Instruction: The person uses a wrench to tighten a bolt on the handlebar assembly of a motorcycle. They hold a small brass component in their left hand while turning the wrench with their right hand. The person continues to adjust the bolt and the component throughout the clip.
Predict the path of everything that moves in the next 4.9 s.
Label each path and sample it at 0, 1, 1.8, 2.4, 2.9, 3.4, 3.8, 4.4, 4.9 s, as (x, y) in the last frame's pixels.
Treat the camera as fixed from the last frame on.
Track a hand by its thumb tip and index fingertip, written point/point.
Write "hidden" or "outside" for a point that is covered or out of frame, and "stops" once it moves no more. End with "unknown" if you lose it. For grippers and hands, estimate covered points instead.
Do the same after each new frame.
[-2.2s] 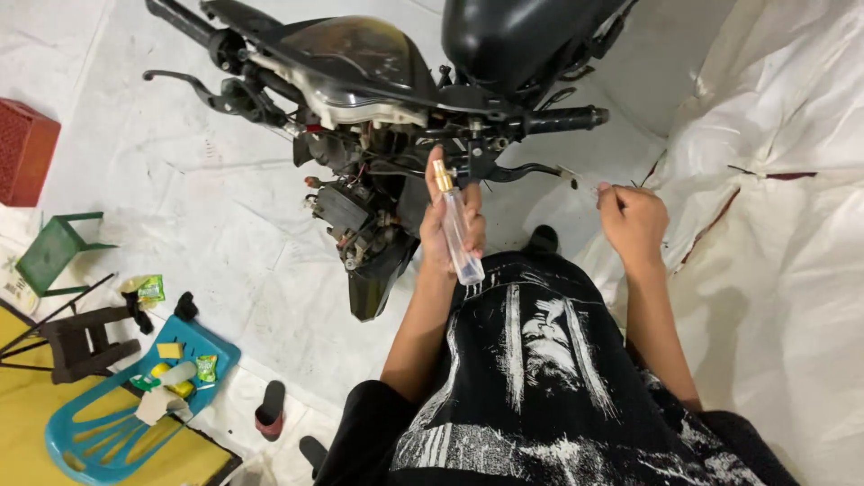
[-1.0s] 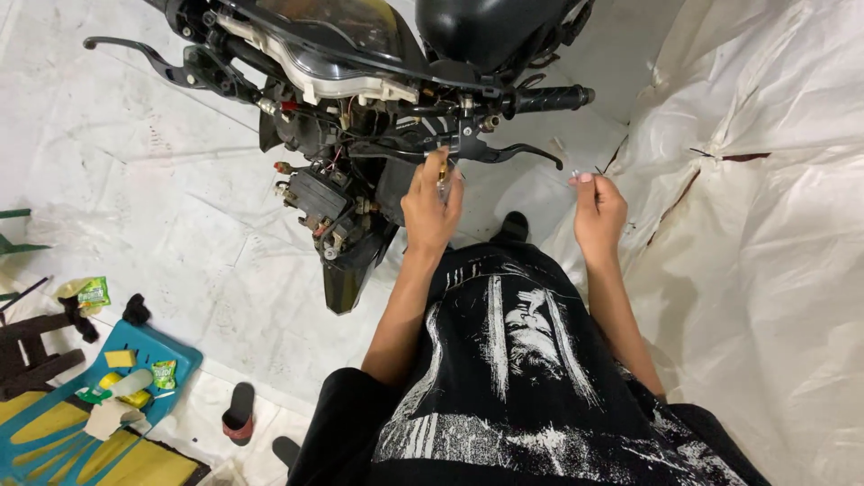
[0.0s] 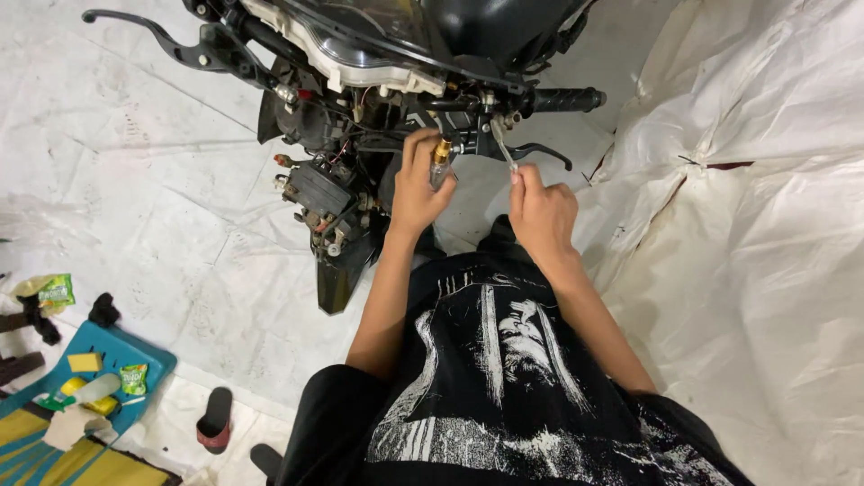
slim silvery wrench-like tool: (508, 154) (505, 132) (496, 144) (487, 146) (492, 144) (491, 139) (514, 126) (512, 129) (508, 131)
right hand: (513, 177)/(517, 179) (509, 152)/(492, 161) (501, 141)/(486, 143) (496, 142)/(479, 149) (501, 144)/(482, 154) (497, 149)/(479, 158) (522, 145)/(529, 145) (531, 147)/(524, 144) (517, 166)/(514, 155)

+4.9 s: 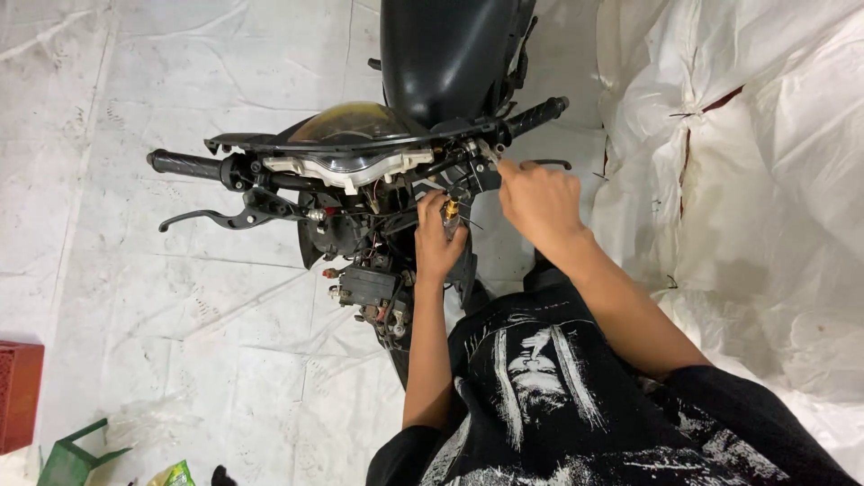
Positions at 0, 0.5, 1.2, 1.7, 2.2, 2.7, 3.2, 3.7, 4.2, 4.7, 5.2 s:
slim silvery wrench-like tool: (494, 159) (499, 169) (506, 167) (513, 143) (532, 133) (520, 134) (529, 142) (518, 159) (504, 174) (499, 170) (494, 174)
left hand: (459, 223)/(451, 195) (460, 220)/(450, 193) (462, 222)/(451, 194) (462, 218)/(451, 193) (467, 217)/(455, 191) (468, 219)/(452, 192) (464, 217)/(434, 184) (468, 209)/(439, 186) (463, 218)/(432, 182) (456, 214)/(439, 197) (462, 227)/(445, 205)
right hand: (516, 183)/(508, 176) (524, 190)/(524, 202) (526, 178)/(525, 187) (535, 156)/(538, 166) (554, 144)/(547, 143) (542, 146)/(533, 141) (548, 153)/(538, 150) (533, 169)/(524, 165) (528, 189)/(519, 181) (516, 181)/(512, 174) (509, 193)/(505, 186)

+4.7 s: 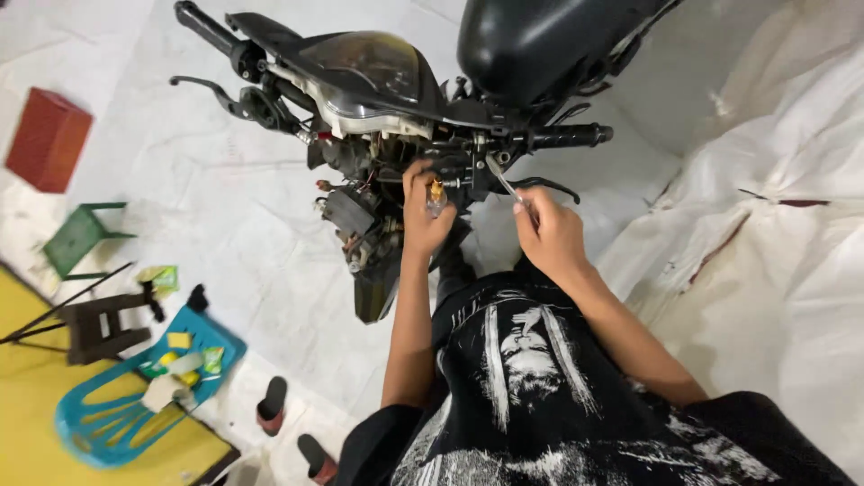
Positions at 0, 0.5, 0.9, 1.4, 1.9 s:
right hand: (518, 204)/(518, 195) (505, 213)/(504, 204) (500, 214)/(498, 208) (494, 201)/(478, 198) (488, 204)/(482, 201)

